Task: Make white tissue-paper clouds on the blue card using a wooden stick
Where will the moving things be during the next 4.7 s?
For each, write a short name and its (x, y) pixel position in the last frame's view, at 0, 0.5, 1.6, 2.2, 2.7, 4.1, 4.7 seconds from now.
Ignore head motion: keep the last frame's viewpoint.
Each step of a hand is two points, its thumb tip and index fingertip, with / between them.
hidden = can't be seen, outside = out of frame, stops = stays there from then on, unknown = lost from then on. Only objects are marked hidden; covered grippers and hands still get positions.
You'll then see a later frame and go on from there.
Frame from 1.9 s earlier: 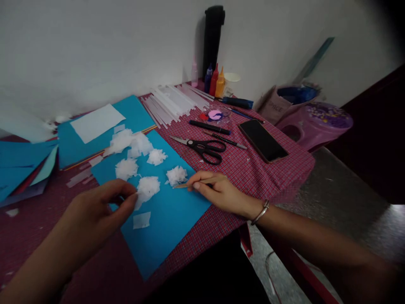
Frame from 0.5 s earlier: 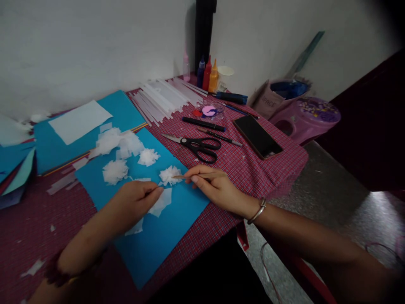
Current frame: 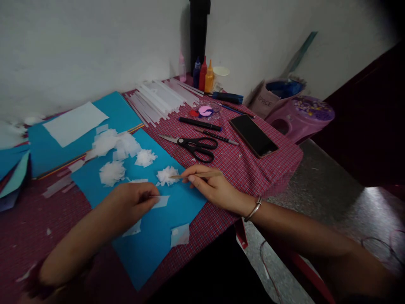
wooden craft stick: (193, 176) (203, 176) (188, 209) (198, 178) (196, 169) (190, 162) (198, 162)
small white tissue piece: (161, 201) (166, 188) hidden hidden hidden hidden hidden
small white tissue piece: (180, 235) (180, 235) (180, 235) (180, 235) (180, 235) (184, 220) (173, 181)
left hand: (158, 199)/(154, 208) (159, 185)/(161, 186) (154, 237)/(168, 218) (179, 251)/(187, 238) (144, 193)/(145, 200) (174, 214)/(172, 225) (167, 179)/(165, 185)
right hand: (190, 178)/(182, 185) (195, 179)/(187, 183) (183, 212)/(177, 205) (191, 180)/(187, 190) (189, 171)/(186, 175) (184, 164)/(181, 167) (190, 162)/(188, 167)

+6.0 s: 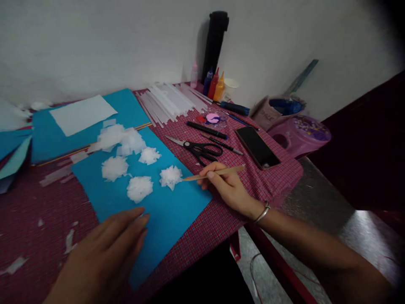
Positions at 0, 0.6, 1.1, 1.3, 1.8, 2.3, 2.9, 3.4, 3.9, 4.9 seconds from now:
wooden craft stick: (213, 174) (202, 178) (203, 172) (203, 173) (209, 182) (193, 192) (193, 200) (205, 169) (208, 178) (201, 183)
small white tissue piece: hidden (137, 221) (166, 189) (174, 191) (174, 185) hidden hidden (165, 187) (156, 184) (171, 190)
left hand: (140, 238)/(149, 219) (127, 239)/(139, 227) (160, 193)/(162, 198) (170, 189)/(175, 191) (167, 181)/(168, 176) (168, 196)/(168, 193) (174, 228)/(180, 219) (172, 227)/(180, 219) (156, 185)/(156, 194) (163, 190)/(160, 195)
right hand: (208, 172)/(201, 178) (194, 179)/(186, 184) (196, 174)/(192, 185) (197, 174)/(190, 183) (201, 183)/(192, 187) (190, 197)/(181, 197) (188, 200)/(179, 196) (198, 168)/(194, 176) (202, 179)/(194, 184) (195, 185)/(186, 189)

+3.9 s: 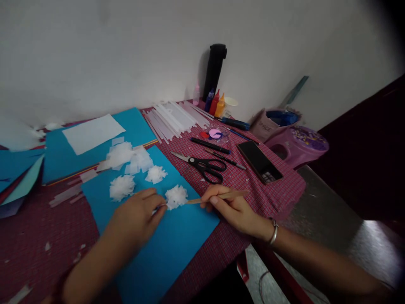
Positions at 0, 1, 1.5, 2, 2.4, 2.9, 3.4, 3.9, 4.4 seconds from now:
wooden craft stick: (216, 198) (209, 202) (209, 216) (203, 230) (200, 221) (214, 203) (210, 218) (203, 236) (200, 232)
blue card with tissue clouds: (149, 221) (149, 221) (149, 221) (151, 211) (153, 209) (153, 209) (153, 209) (157, 201) (149, 211)
small white tissue piece: (166, 205) (180, 209) (175, 205) (169, 218) (174, 226) (183, 210) (181, 209) (180, 205) hidden
left hand: (164, 205)/(164, 213) (170, 209)/(167, 214) (171, 204)/(167, 209) (162, 217)/(154, 229) (168, 220)/(161, 232) (176, 205)/(169, 212) (176, 202)/(171, 208) (169, 240)/(169, 229) (169, 253)/(170, 238)
right hand: (210, 199)/(202, 204) (203, 205)/(194, 209) (201, 219)/(192, 221) (198, 232)/(192, 227) (198, 224)/(189, 221) (206, 206)/(197, 208) (203, 219)/(193, 221) (197, 235)/(193, 230) (194, 232)/(190, 227)

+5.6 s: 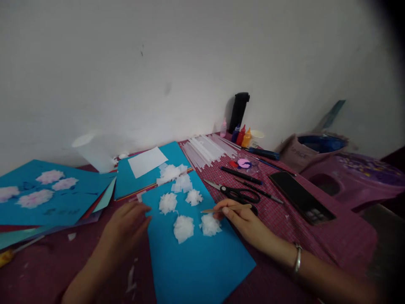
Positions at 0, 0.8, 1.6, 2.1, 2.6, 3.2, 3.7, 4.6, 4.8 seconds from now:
wooden craft stick: (226, 209) (240, 219) (238, 239) (239, 230) (244, 244) (234, 253) (234, 267) (249, 254) (256, 237)
small white tissue piece: hidden (163, 217) (199, 264) (209, 235) (209, 237) (209, 235) (207, 231) (208, 245) (199, 244)
left hand: (151, 219)/(153, 212) (166, 218)/(164, 213) (195, 268)/(199, 270) (207, 232)/(207, 229) (210, 231)/(207, 225) (204, 230)/(207, 221) (205, 276)/(209, 269) (208, 249)/(204, 246) (201, 246)/(196, 252)
right hand: (223, 208)/(215, 214) (237, 222)/(227, 225) (235, 243)/(224, 239) (235, 232)/(226, 231) (240, 247)/(230, 248) (232, 260)/(224, 255) (229, 266)/(223, 259) (246, 259)/(236, 261) (251, 244)/(240, 248)

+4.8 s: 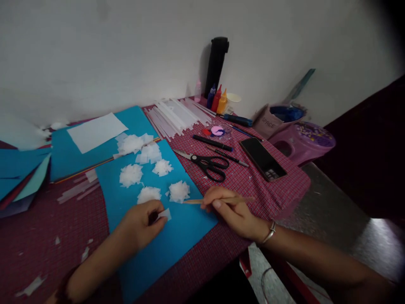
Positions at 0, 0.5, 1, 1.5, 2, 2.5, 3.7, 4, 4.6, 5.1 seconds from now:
wooden craft stick: (218, 201) (198, 215) (207, 199) (204, 216) (202, 228) (200, 222) (195, 176) (197, 175) (200, 175) (180, 204)
blue card with tissue clouds: (153, 207) (153, 207) (153, 207) (153, 207) (155, 197) stops
small white tissue piece: (165, 215) (164, 217) (181, 218) (178, 205) (174, 198) (176, 196) hidden hidden hidden hidden
small white tissue piece: hidden hidden hidden hidden hidden hidden hidden hidden (96, 148) (159, 220)
left hand: (167, 216)/(161, 223) (159, 210)/(163, 219) (173, 214)/(172, 217) (174, 198)/(175, 203) (176, 231)/(182, 233) (178, 226)/(182, 222) (122, 240)/(130, 230) (124, 153)/(125, 148) (102, 151)/(87, 152) (162, 220)/(161, 212)
right hand: (212, 208)/(202, 213) (196, 219)/(187, 217) (200, 201)/(191, 202) (201, 218)/(192, 217) (196, 229)/(190, 222) (194, 223)/(188, 215) (189, 174)/(183, 180) (192, 172)/(185, 179) (196, 174)/(185, 181) (169, 216)/(172, 217)

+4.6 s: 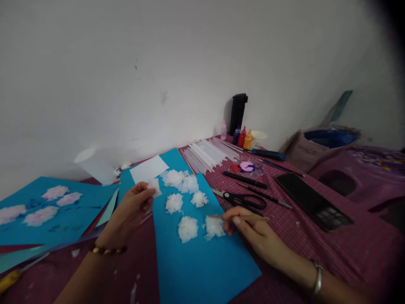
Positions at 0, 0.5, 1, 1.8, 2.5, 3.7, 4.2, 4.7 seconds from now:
wooden craft stick: (239, 218) (221, 249) (240, 264) (245, 221) (259, 236) (246, 275) (252, 243) (248, 250)
small white tissue piece: (154, 187) (200, 264) (220, 275) (207, 260) (220, 237) (212, 234) hidden hidden
left hand: (158, 190)/(147, 190) (204, 265)/(201, 255) (216, 270)/(214, 259) (201, 257)/(202, 263) (217, 232)/(215, 237) (214, 282)/(220, 270) (214, 277)/(219, 270) outside
right hand: (234, 216)/(223, 222) (211, 262)/(215, 263) (234, 276)/(236, 284) (238, 222)/(234, 225) (252, 238)/(243, 242) (241, 281)/(236, 269) (250, 247)/(242, 249) (242, 254)/(232, 256)

